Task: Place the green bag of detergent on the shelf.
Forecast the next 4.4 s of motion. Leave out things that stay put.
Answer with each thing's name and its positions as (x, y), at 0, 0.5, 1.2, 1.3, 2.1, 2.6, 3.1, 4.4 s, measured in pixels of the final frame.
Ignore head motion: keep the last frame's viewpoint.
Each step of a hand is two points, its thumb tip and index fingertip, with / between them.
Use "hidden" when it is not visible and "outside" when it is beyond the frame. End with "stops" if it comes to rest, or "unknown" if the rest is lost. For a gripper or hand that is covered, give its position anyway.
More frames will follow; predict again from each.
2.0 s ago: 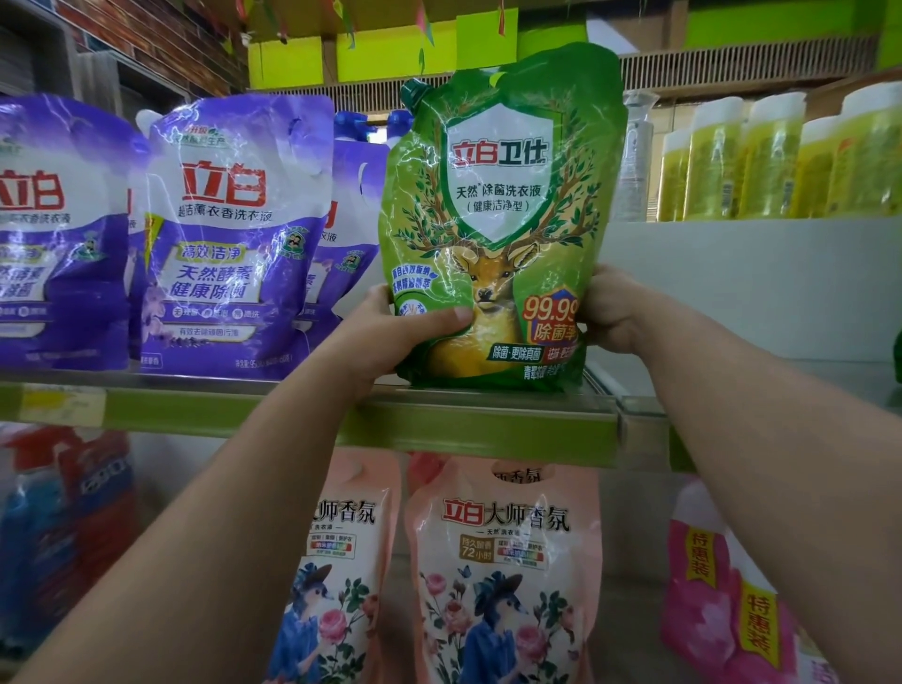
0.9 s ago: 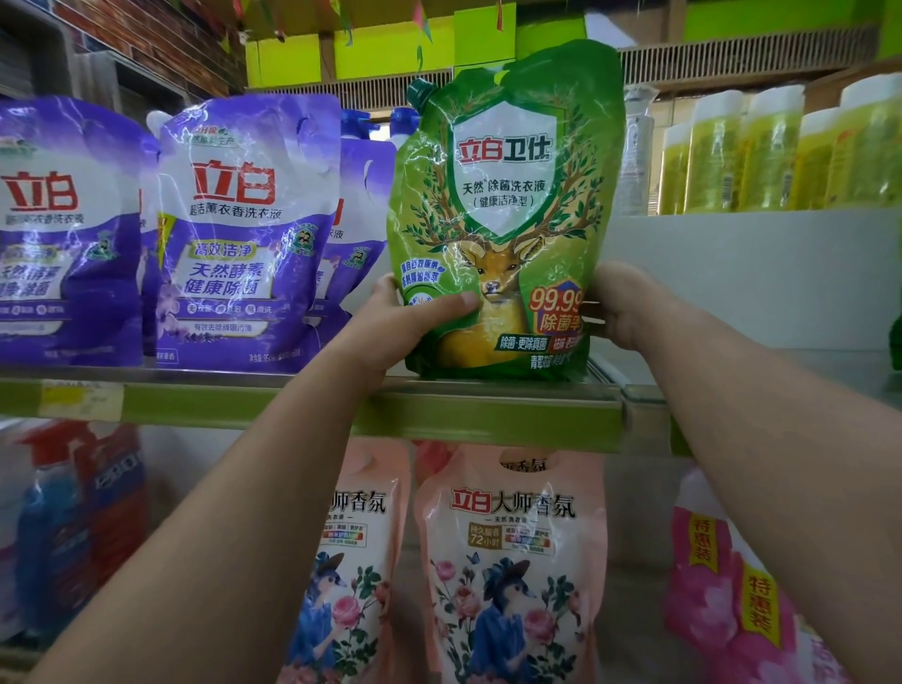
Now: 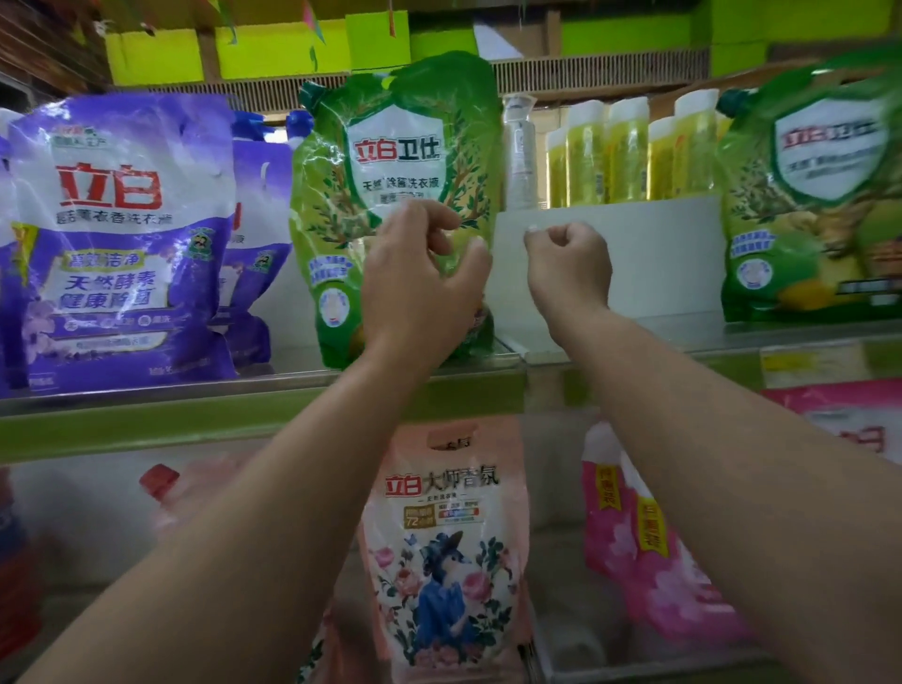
green detergent pouch with deer: (815, 197) (815, 197) (811, 190) (811, 190) (710, 197) (673, 198) (674, 200) (653, 204)
green detergent pouch with deer: hidden outside outside outside outside outside outside (757, 211)
left hand: (473, 235)/(457, 222) (702, 227)/(653, 214) (815, 250)/(689, 254) (829, 243)/(693, 254) (747, 258)/(694, 260) (723, 264)/(630, 273) (729, 266)/(626, 264) (656, 277)/(618, 267)
right hand: (534, 225)/(536, 242) (749, 205)/(757, 211) (869, 218)/outside (856, 216)/(872, 231) (751, 225)/(742, 250) (834, 192)/(851, 206) outside (734, 225)/(725, 259)

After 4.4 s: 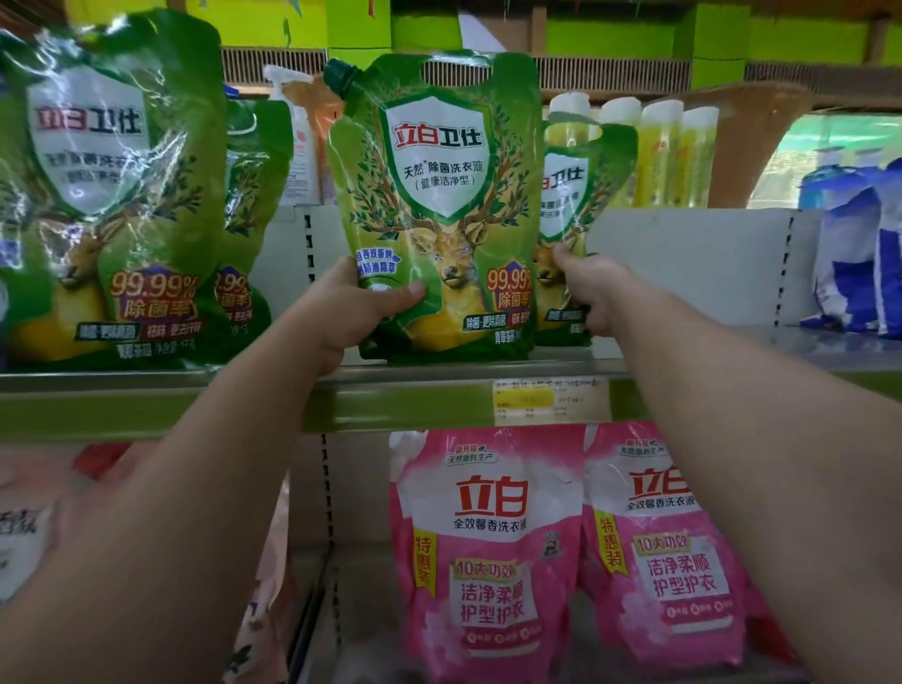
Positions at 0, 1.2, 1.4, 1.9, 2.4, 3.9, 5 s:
green detergent pouch with deer: (440, 209) (423, 195) (422, 194) (423, 198) (425, 199) (673, 206) (788, 202)
left hand: (421, 290)/(401, 276) (418, 308)/(371, 261) (425, 316)/(368, 256) (416, 305)/(374, 256) (367, 209)/(401, 247) (646, 179)/(637, 232) (729, 177)/(705, 247)
right hand: (549, 239)/(553, 275) (499, 234)/(467, 242) (522, 188)/(470, 220) (533, 170)/(482, 208) (489, 199)/(464, 234) (723, 199)/(682, 233) (851, 199)/(834, 217)

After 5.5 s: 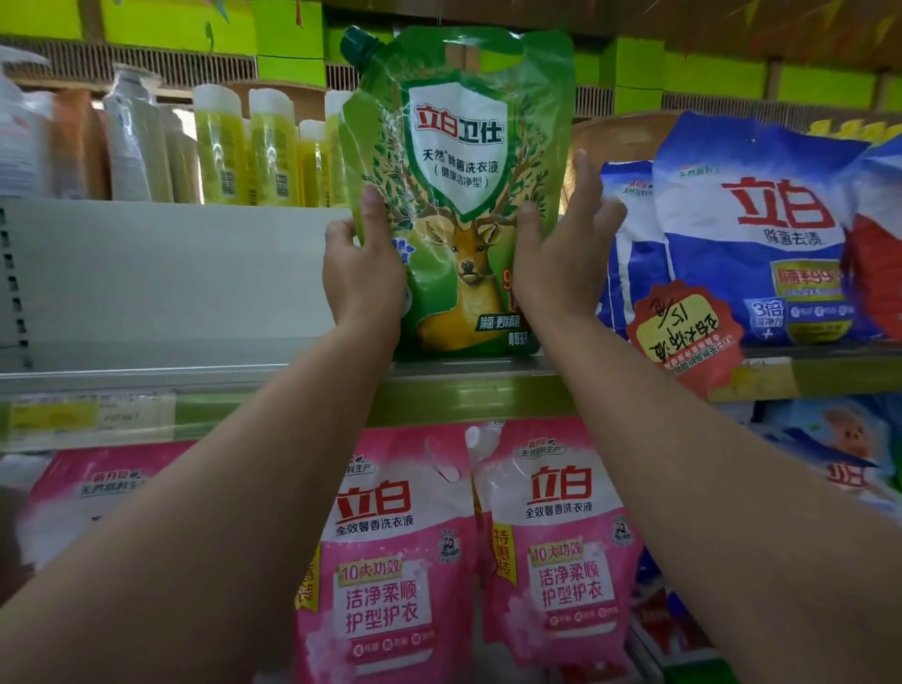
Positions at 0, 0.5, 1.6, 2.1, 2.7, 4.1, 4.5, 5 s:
green detergent pouch with deer: (459, 195) (457, 207) (489, 197) stops
left hand: (357, 181)/(371, 221) (355, 188)/(384, 228) (309, 219)/(321, 231) outside outside outside outside outside
right hand: (526, 195)/(577, 149) (487, 197)/(522, 153) (342, 214)/(348, 214) outside/(70, 188) outside outside outside outside

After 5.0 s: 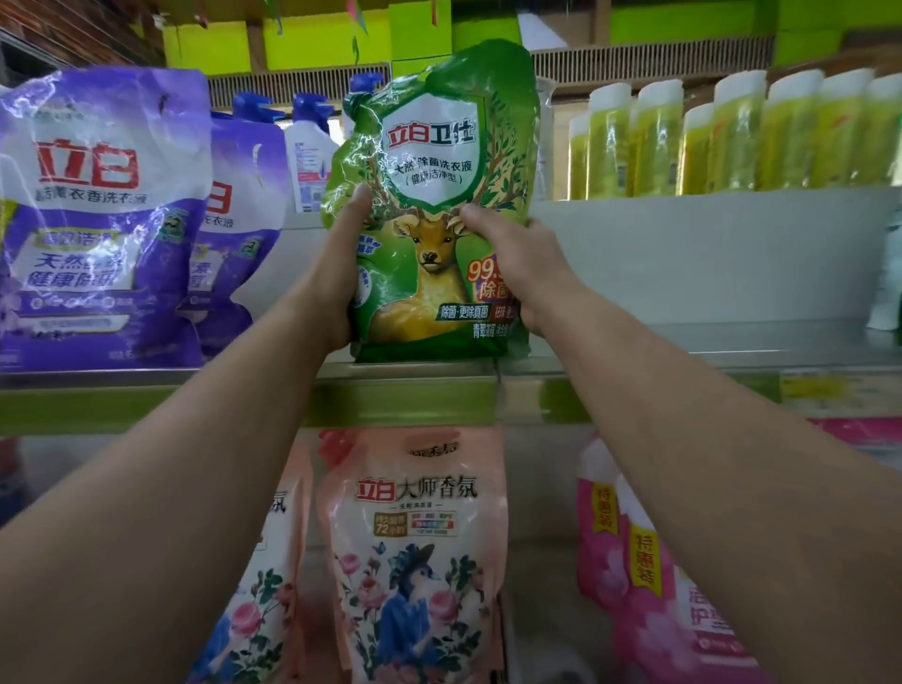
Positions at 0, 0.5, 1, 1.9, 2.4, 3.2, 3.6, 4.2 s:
green detergent pouch with deer: (437, 209) (612, 205) (788, 198) (854, 188) (881, 178) outside outside outside
left hand: (375, 190)/(434, 227) (583, 183)/(603, 222) (778, 177)/(758, 235) (816, 176)/(780, 226) (793, 177)/(786, 218) (798, 178)/(789, 231) (800, 183)/(739, 212) (763, 198)/(703, 184)
right hand: (458, 211)/(471, 223) (641, 202)/(642, 215) (824, 196)/(806, 215) outside/(894, 211) outside outside outside (818, 183)/(817, 146)

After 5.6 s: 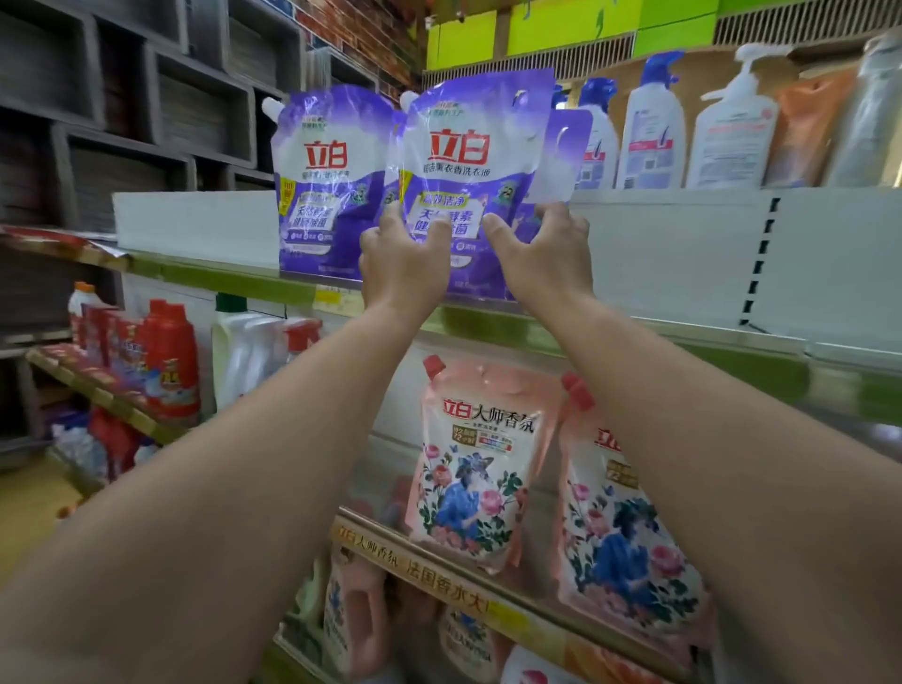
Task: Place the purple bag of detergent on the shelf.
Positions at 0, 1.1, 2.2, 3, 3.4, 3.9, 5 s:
purple detergent pouch: (472, 183) (485, 197) (510, 197) (607, 198) (737, 197) outside outside
purple detergent pouch: (561, 169) (572, 163) (592, 140) hidden hidden hidden hidden
left hand: (438, 208)/(394, 197) (431, 194)/(440, 229) (451, 194)/(465, 224) (565, 192)/(571, 224) (707, 185)/(691, 232) outside/(882, 250) outside/(834, 234)
right hand: (488, 208)/(533, 203) (458, 197)/(507, 212) (482, 207)/(504, 219) (599, 208)/(617, 218) (759, 202)/(778, 217) outside outside

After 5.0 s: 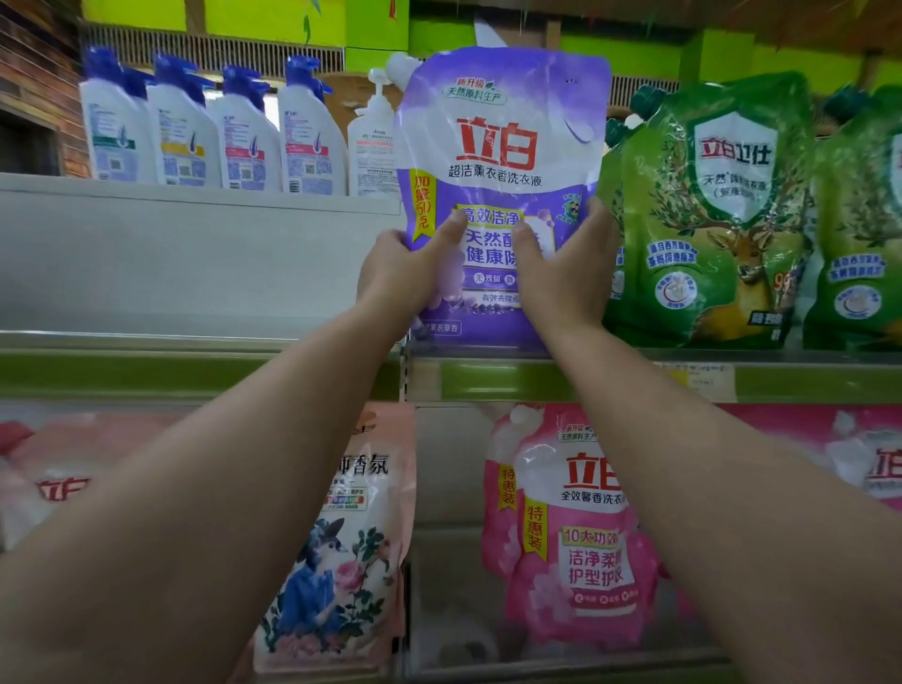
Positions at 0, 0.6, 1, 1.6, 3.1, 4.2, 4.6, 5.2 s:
purple detergent pouch: outside outside outside outside outside outside (56, 171) (235, 185)
left hand: (456, 204)/(429, 241) (314, 208)/(315, 228) (79, 203)/(87, 223) outside outside outside outside (96, 162)/(172, 225)
right hand: (520, 218)/(574, 202) (333, 207)/(351, 196) (91, 207)/(132, 197) outside outside outside (118, 158)/(109, 208) (310, 176)/(296, 227)

